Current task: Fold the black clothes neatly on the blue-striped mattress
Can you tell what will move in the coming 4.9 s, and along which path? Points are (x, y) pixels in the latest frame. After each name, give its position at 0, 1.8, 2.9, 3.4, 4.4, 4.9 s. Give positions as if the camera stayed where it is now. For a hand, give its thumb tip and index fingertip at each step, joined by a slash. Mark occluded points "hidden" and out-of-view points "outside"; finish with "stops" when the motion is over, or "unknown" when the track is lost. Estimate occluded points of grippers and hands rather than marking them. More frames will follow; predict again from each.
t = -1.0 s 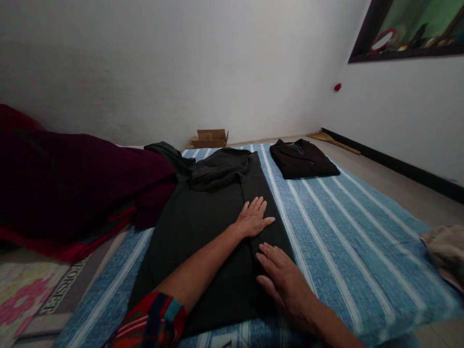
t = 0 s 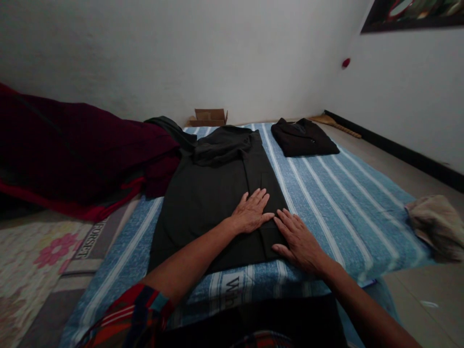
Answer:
dark grey-green zip jacket: (220, 189) (217, 179) (227, 183) (228, 182) (227, 185) (223, 183)
left hand: (273, 215)/(269, 196) (257, 174)/(258, 166) (256, 133)/(251, 130) (256, 133)/(251, 132) (251, 131)/(247, 132) (252, 134)/(247, 135)
right hand: (273, 245)/(273, 220) (253, 157)/(249, 157) (248, 156)/(247, 155) (248, 155)/(247, 153) stops

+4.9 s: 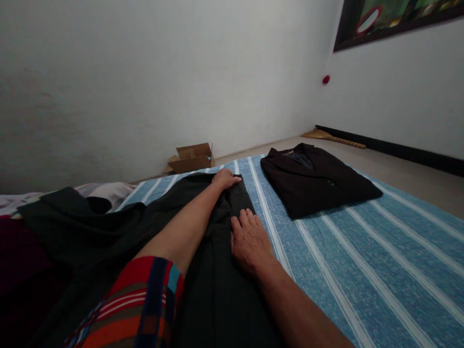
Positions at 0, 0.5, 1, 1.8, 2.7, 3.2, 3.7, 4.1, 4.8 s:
dark grey-green zip jacket: (207, 264) (201, 263) (196, 270) stops
left hand: (240, 179)/(233, 182) (234, 187)/(231, 182) (241, 193)/(241, 193) (243, 193)/(243, 184) (169, 283)/(173, 260) outside outside/(186, 347) outside/(184, 344) outside/(184, 343)
right hand: (233, 231)/(234, 218) (233, 232)/(233, 219) (233, 232)/(234, 219) (233, 234)/(233, 221) (232, 239)/(234, 223) (230, 242)/(234, 224) (214, 330)/(227, 284) outside/(229, 318) outside/(229, 318)

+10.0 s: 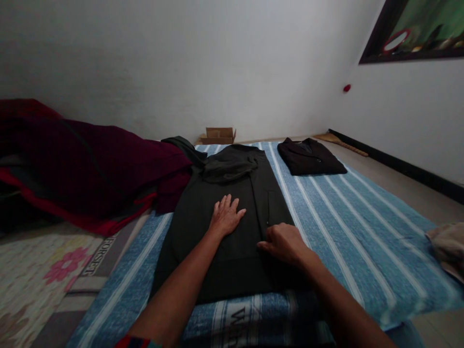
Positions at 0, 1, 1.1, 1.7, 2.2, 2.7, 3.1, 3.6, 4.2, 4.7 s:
right hand: (260, 244)/(270, 247) (260, 242)/(267, 247) (260, 242)/(268, 248) (269, 235)/(264, 231) (285, 243)/(279, 239) (285, 250)/(280, 246) (279, 262)/(273, 257) (265, 300)/(252, 294) (258, 315)/(246, 309) (259, 314)/(248, 308)

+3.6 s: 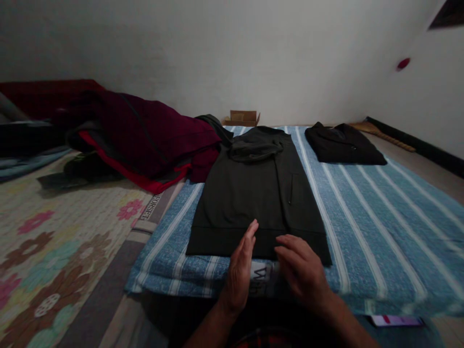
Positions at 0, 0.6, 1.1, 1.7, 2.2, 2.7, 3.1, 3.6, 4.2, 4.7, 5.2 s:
dark grey-green zip jacket: (254, 184) (254, 184) (253, 184) (262, 184) stops
left hand: (246, 240)/(256, 223) (230, 253)/(227, 233) (197, 239)/(187, 234) (262, 238)/(265, 240) (257, 249)/(261, 253) (259, 254)/(263, 255) (258, 255)/(262, 259) stops
right hand: (283, 259)/(273, 252) (275, 271)/(265, 265) (276, 271)/(267, 264) (276, 271)/(266, 264) (278, 271)/(267, 262) (275, 270)/(264, 261) (275, 269)/(264, 261) (274, 268)/(264, 260) (274, 268)/(265, 261) (275, 269)/(265, 261) (271, 267)/(264, 259)

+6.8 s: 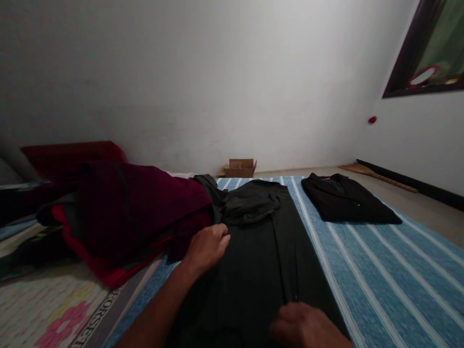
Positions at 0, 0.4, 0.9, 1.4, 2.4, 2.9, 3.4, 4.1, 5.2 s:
dark grey-green zip jacket: (251, 244) (254, 239) (251, 239) (247, 238) (248, 236) (248, 229) stops
left hand: (227, 236)/(227, 240) (242, 206)/(243, 204) (236, 195)/(235, 195) (192, 181)/(189, 182) (203, 195)/(191, 202) (246, 240)/(242, 242) (262, 191)/(260, 192) (261, 191)/(260, 192) (251, 288)/(258, 255)
right hand: outside/(278, 345) (274, 265)/(275, 246) (275, 266)/(273, 247) (274, 265)/(273, 247) (276, 265)/(273, 249) (271, 225)/(269, 212) (269, 225)/(266, 217) stops

